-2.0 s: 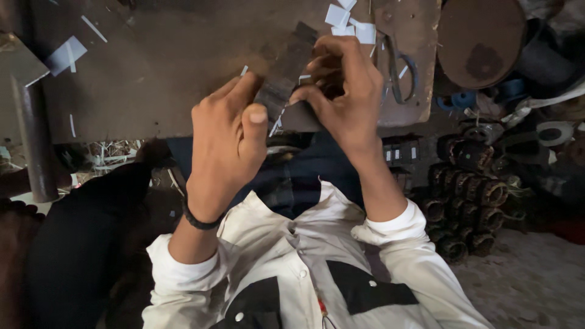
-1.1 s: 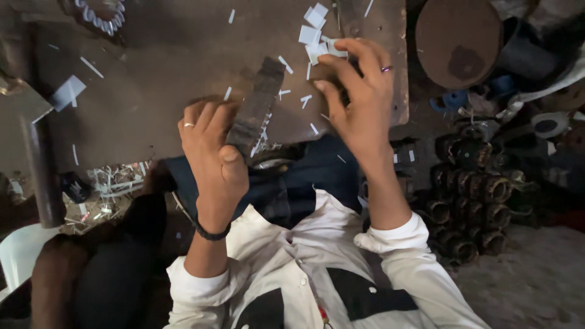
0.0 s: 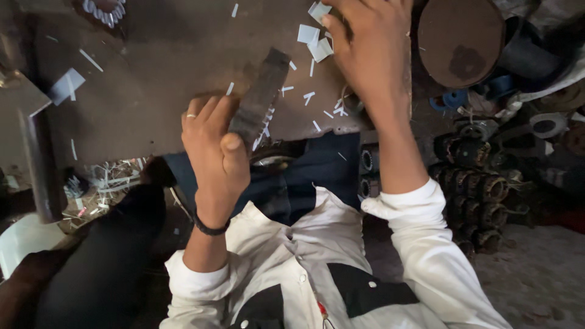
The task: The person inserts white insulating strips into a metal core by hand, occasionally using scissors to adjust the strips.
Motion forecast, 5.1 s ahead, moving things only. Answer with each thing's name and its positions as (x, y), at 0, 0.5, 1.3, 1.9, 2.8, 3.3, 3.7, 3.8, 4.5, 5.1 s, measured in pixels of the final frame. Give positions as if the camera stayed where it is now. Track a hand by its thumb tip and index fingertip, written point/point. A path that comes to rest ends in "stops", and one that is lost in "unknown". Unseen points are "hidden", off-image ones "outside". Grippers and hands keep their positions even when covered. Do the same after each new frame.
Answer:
dark metal stator core: (261, 97) (263, 95) (260, 97) (260, 98) (255, 99) (258, 116) (248, 109) stops
white insulating paper piece: hidden hidden (276, 142) (277, 143) (275, 142) (314, 134) (300, 158) (293, 178) (287, 176) (283, 185)
left hand: (236, 133)/(243, 104) (239, 127)/(244, 99) (240, 136)/(235, 117) (233, 141)/(241, 104) (238, 142)/(239, 94) (220, 126)/(232, 129) (232, 170)/(219, 157) (286, 193)/(271, 177) (281, 182)/(277, 174) (279, 189)/(281, 188)

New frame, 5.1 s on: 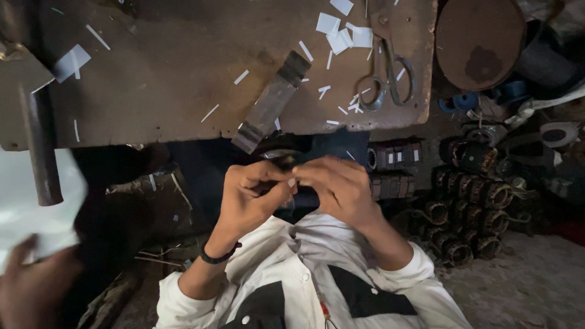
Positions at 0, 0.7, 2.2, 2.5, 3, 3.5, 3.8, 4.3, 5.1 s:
dark metal stator core: (271, 101) (271, 101) (294, 78) (297, 76) (302, 72) (278, 105) (242, 61) (233, 69) (233, 69)
large metal scissors: (384, 58) (384, 58) (384, 58) (384, 58) (384, 58) (384, 58) (384, 58) (384, 58) (396, 85)
white insulating paper piece: (294, 179) (302, 138) (302, 113) (308, 107) (307, 98) (328, 117) (342, 126) (314, 140) (308, 103)
left hand: (290, 183)/(292, 182) (223, 144)/(222, 122) (284, 103)/(268, 87) (285, 102)/(272, 90) (287, 91)/(278, 111) (244, 116)/(263, 107) (214, 71)/(212, 90) (288, 149)/(271, 129) (308, 109)/(309, 92)
right hand: (308, 177)/(303, 169) (310, 136)/(314, 130) (298, 114)/(306, 98) (308, 109)/(311, 96) (316, 97)/(317, 85) (339, 117)/(342, 109) (352, 128)/(355, 120) (327, 141)/(331, 133) (379, 130)/(370, 124)

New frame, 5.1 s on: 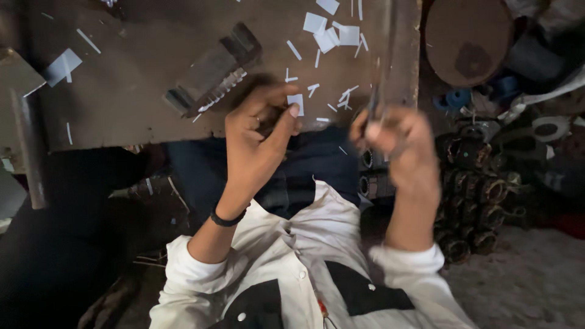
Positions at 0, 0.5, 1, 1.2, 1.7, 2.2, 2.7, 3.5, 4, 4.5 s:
dark metal stator core: (213, 71) (213, 71) (213, 71) (213, 71) (213, 71) (213, 71) (213, 71) (213, 71) (213, 63) (227, 72)
large metal scissors: (382, 82) (316, 159) (309, 161) (310, 160) (310, 163) (315, 161) (381, 59) (376, 60) stops
white insulating paper piece: (295, 103) (293, 98) (290, 97) (290, 97) (289, 100) (291, 101) (317, 127) (301, 134) (275, 115) (239, 105)
left hand: (296, 109)/(295, 92) (293, 105)/(291, 84) (291, 108)/(289, 86) (291, 108)/(291, 87) (291, 110)/(288, 91) (293, 106)/(288, 94) (307, 130)/(303, 120) (270, 137)/(263, 129) (197, 95)/(188, 94) (226, 90)/(211, 114)
right hand: (367, 128)/(360, 122) (301, 202)/(312, 191) (301, 199)/(309, 197) (304, 195)/(309, 196) (298, 198)/(312, 199) (305, 195)/(309, 189) (357, 106)/(371, 83) (321, 130)/(308, 123) (285, 117)/(286, 108) (250, 105)/(251, 96)

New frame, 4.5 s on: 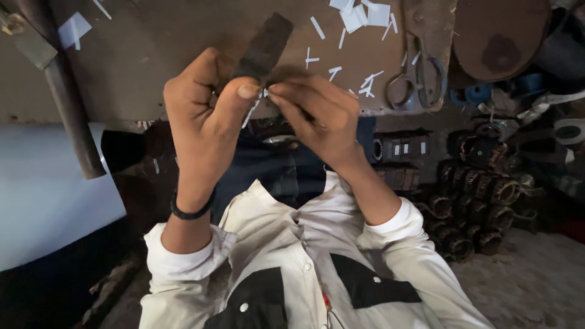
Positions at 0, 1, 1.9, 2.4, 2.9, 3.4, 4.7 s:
dark metal stator core: (260, 57) (264, 59) (268, 63) (294, 26) (316, 10) (289, 41) (289, 41)
white insulating paper piece: hidden hidden hidden hidden (388, 46) (327, 152) (331, 118)
left hand: (256, 76)/(237, 101) (277, 92)/(243, 57) (278, 99)/(242, 42) (302, 46)/(271, 13) (300, 20)/outside (327, 156)/(317, 142) (296, 109)/(294, 97)
right hand: (276, 93)/(279, 84) (281, 100)/(287, 86) (297, 73)/(316, 55) unknown

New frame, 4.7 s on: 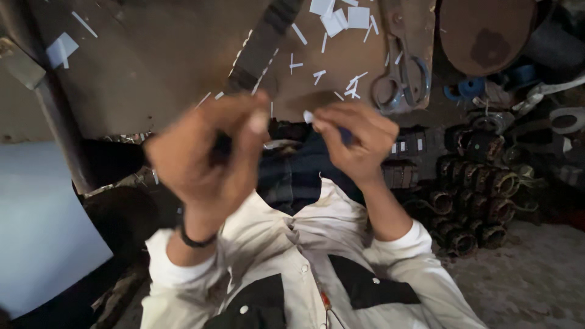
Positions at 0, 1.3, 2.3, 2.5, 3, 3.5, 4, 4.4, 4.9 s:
dark metal stator core: (264, 44) (249, 56) (247, 63) (248, 66) (247, 71) (239, 61) (271, 44) (278, 39) (275, 33)
white insulating paper piece: (339, 19) (339, 19) (339, 19) (339, 19) (339, 19) (339, 19) (342, 23) (334, 49) (335, 63)
white insulating paper piece: (332, 24) (332, 24) (332, 24) (332, 24) (332, 24) (332, 24) (335, 30) (329, 64) (320, 47)
left hand: (268, 109)/(265, 97) (268, 32)/(281, 26) (260, 44)/(281, 28) (261, 45)/(282, 27) (263, 51)/(285, 34) (258, 45)/(283, 33) (299, 24)/(307, 10) (297, 24)/(307, 7) (286, 24)/(295, 5)
right hand: (318, 115)/(320, 112) (280, 83)/(283, 69) (278, 85)/(282, 69) (281, 78)/(290, 58) (276, 69)/(299, 5) (318, 49)/(342, 9) (336, 58)/(341, 34) (326, 95)/(329, 61) (321, 107)/(336, 58)

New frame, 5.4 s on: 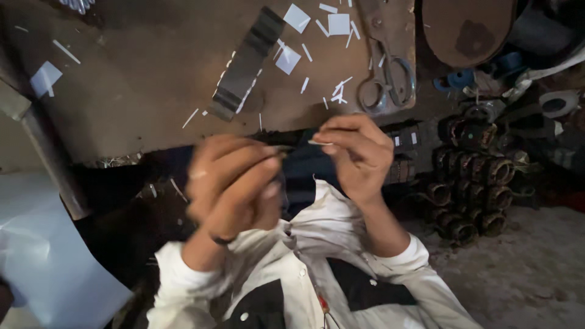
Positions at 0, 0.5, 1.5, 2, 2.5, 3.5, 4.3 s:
large metal scissors: (383, 55) (388, 66) (340, 168) (315, 175) (316, 175) (319, 182) (322, 183)
white insulating paper piece: (320, 142) (303, 152) (294, 119) (300, 118) (300, 116) (303, 117) (307, 121)
left hand: (284, 159)/(277, 148) (299, 159)/(290, 163) (296, 123)/(296, 111) (297, 127)/(296, 109) (298, 130)/(296, 111) (299, 130)/(297, 113) (301, 131)/(301, 116)
right hand: (327, 144)/(320, 138) (375, 112)/(400, 89) (320, 215)/(327, 199) (298, 222)/(321, 210) (300, 216)/(320, 211) (308, 211)/(318, 210) (310, 211)/(324, 211)

